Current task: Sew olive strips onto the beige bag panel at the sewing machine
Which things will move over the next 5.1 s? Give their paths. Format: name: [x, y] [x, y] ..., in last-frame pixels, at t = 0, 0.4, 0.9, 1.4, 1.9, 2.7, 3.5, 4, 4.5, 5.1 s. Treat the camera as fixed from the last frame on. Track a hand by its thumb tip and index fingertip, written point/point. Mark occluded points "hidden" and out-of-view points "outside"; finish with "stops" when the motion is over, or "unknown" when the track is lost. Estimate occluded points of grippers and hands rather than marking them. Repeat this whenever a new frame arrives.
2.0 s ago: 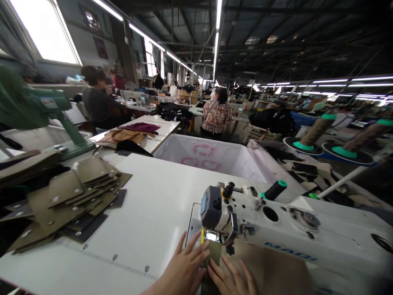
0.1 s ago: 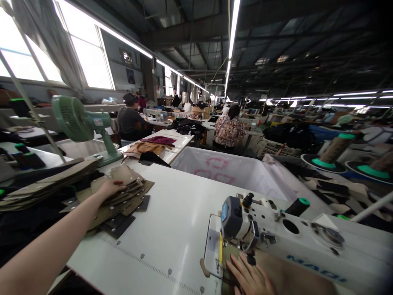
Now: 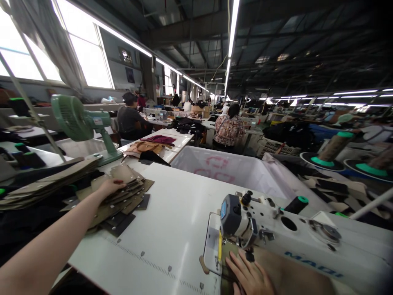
olive fabric strip: [122, 175] [112, 162] [138, 211] outside [210, 292] [213, 288] [215, 275] [215, 277] [212, 251] [209, 229]
beige bag panel: [278, 275] [282, 283] outside outside outside outside outside outside stops
left hand: [127, 182]/[122, 183] [107, 166]/[106, 167] unknown
right hand: [243, 280]/[227, 260] [239, 282]/[226, 261] [238, 283]/[226, 261] [237, 284]/[224, 259] [236, 286]/[225, 262] [242, 293]/[226, 267] [236, 269]/[230, 260] [232, 257]/[228, 254] [230, 259]/[225, 260] [232, 269]/[219, 258]

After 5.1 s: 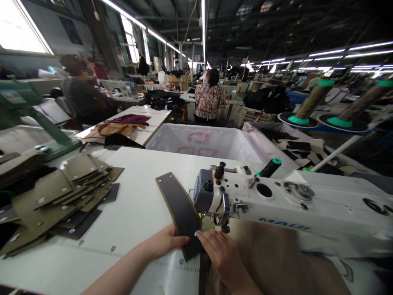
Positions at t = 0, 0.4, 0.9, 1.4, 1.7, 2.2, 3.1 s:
olive fabric strip: [181, 213] [178, 209] [140, 201] [170, 260] [186, 270] [190, 266] [190, 261]
beige bag panel: [261, 261] [259, 257] [261, 258] [265, 260] [266, 261] [266, 259] [264, 253]
left hand: [191, 242]/[192, 235] [190, 239]/[193, 230] [175, 213]/[178, 207] [179, 225]/[189, 222] [190, 248]/[206, 240] [192, 237]/[204, 230] [193, 232]/[204, 227]
right hand: [209, 242]/[197, 234] [207, 245]/[191, 236] [215, 246]/[203, 231] [216, 255]/[201, 234] [215, 253]/[204, 236] [216, 253]/[203, 234] [216, 248]/[203, 230]

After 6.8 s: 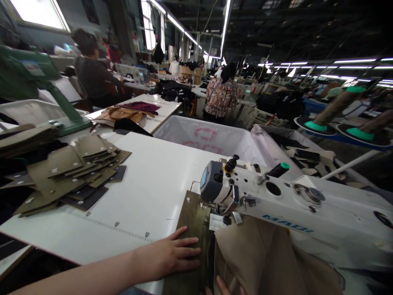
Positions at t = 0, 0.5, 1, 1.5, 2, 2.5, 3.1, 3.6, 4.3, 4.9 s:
olive fabric strip: [189, 242] [191, 237] [190, 233] [190, 213] [183, 197] [191, 238] [190, 238] [191, 233] [191, 222] [193, 207]
beige bag panel: hidden hidden [262, 253] [264, 253] [264, 263] [270, 277] [273, 277] [272, 274] [263, 252] [261, 237]
left hand: [184, 268]/[203, 268] [187, 254]/[205, 257] [189, 240]/[206, 243] [188, 230]/[200, 219] [184, 211]/[189, 206] outside outside outside/[200, 265] [192, 268]/[203, 246] [196, 238]/[204, 225]

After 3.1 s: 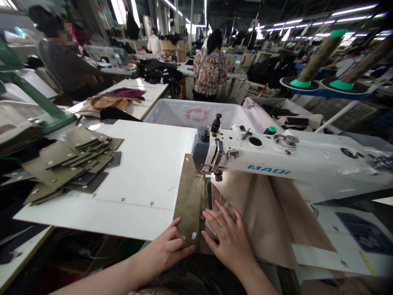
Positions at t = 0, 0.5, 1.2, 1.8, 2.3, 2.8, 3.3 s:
olive fabric strip: [189, 202] [190, 198] [189, 190] [190, 178] [190, 170] stops
beige bag panel: [258, 215] [257, 213] [250, 199] [250, 191] stops
left hand: [184, 250]/[197, 247] [193, 249]/[200, 220] [193, 222]/[201, 206] [194, 202]/[201, 191] [195, 190]/[200, 184] [186, 183]/[197, 182] [192, 198]/[200, 198]
right hand: [206, 227]/[203, 214] [205, 228]/[202, 217] [207, 209]/[203, 202] [206, 194]/[203, 188] [208, 184]/[206, 181] [206, 190]/[205, 180] [205, 189]/[205, 183]

